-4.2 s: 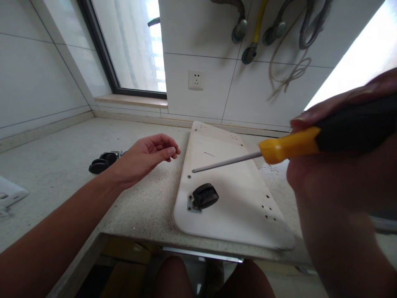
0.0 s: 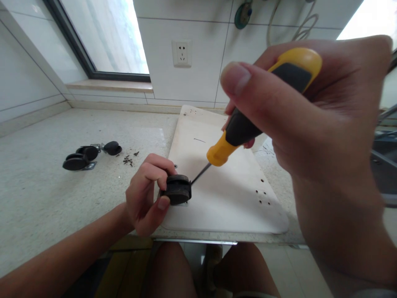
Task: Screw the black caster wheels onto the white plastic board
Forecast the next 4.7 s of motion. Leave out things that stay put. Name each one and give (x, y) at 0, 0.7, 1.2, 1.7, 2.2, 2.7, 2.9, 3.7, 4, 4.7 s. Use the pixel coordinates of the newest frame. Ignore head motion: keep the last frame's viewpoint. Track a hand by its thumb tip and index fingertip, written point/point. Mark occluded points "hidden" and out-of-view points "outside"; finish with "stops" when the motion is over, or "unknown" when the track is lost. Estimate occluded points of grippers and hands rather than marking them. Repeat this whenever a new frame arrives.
yellow and black screwdriver: (228, 144) hidden hidden hidden hidden (217, 145) (224, 147) (206, 143) (207, 145) (213, 134)
left hand: (173, 196)/(167, 191) (172, 203)/(164, 190) (172, 205)/(164, 190) stops

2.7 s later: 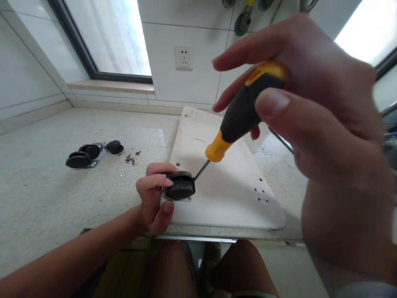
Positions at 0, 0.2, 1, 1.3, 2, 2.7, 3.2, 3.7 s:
yellow and black screwdriver: (225, 139) (230, 143) (214, 138) (216, 139) (220, 131) (234, 139) (229, 134) (225, 141)
right hand: (230, 106)/(228, 91) (231, 69)/(295, 109) (213, 75)/(222, 52) (211, 92)/(223, 82) (239, 100)/(222, 35) (230, 87)/(224, 102) (227, 97)/(227, 85) (228, 100)/(226, 105)

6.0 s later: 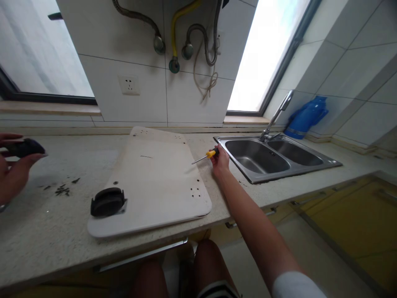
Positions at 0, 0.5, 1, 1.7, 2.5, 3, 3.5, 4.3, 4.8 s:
yellow and black screwdriver: (208, 155) (205, 155) (199, 157) (201, 157) (205, 157) (207, 157) stops
white plastic board: (154, 175) (154, 175) (154, 175) (154, 175) (146, 173) (136, 172) stops
black caster wheel: hidden (186, 172) (190, 191) (191, 187) (155, 192) (155, 196) (154, 203) (158, 200) (160, 199)

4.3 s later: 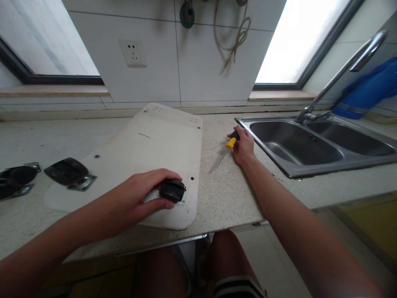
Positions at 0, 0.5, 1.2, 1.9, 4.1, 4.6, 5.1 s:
left hand: (175, 200)/(181, 184) (173, 197)/(185, 177) (172, 191)/(190, 175) (173, 191)/(191, 176) (81, 170)/(74, 170) (86, 168)/(84, 162) (71, 156)/(75, 152)

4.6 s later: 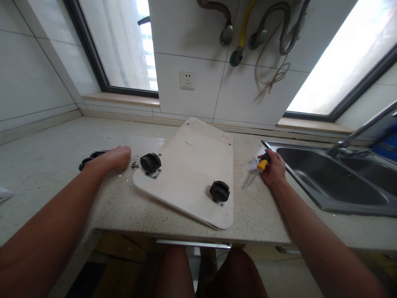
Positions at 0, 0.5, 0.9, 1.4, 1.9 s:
yellow and black screwdriver: hidden hidden (269, 157) (249, 104) (265, 102)
left hand: (135, 161)/(133, 156) (133, 150)/(133, 147) (168, 130)/(169, 128) (180, 129)/(180, 127) (178, 125)/(179, 122)

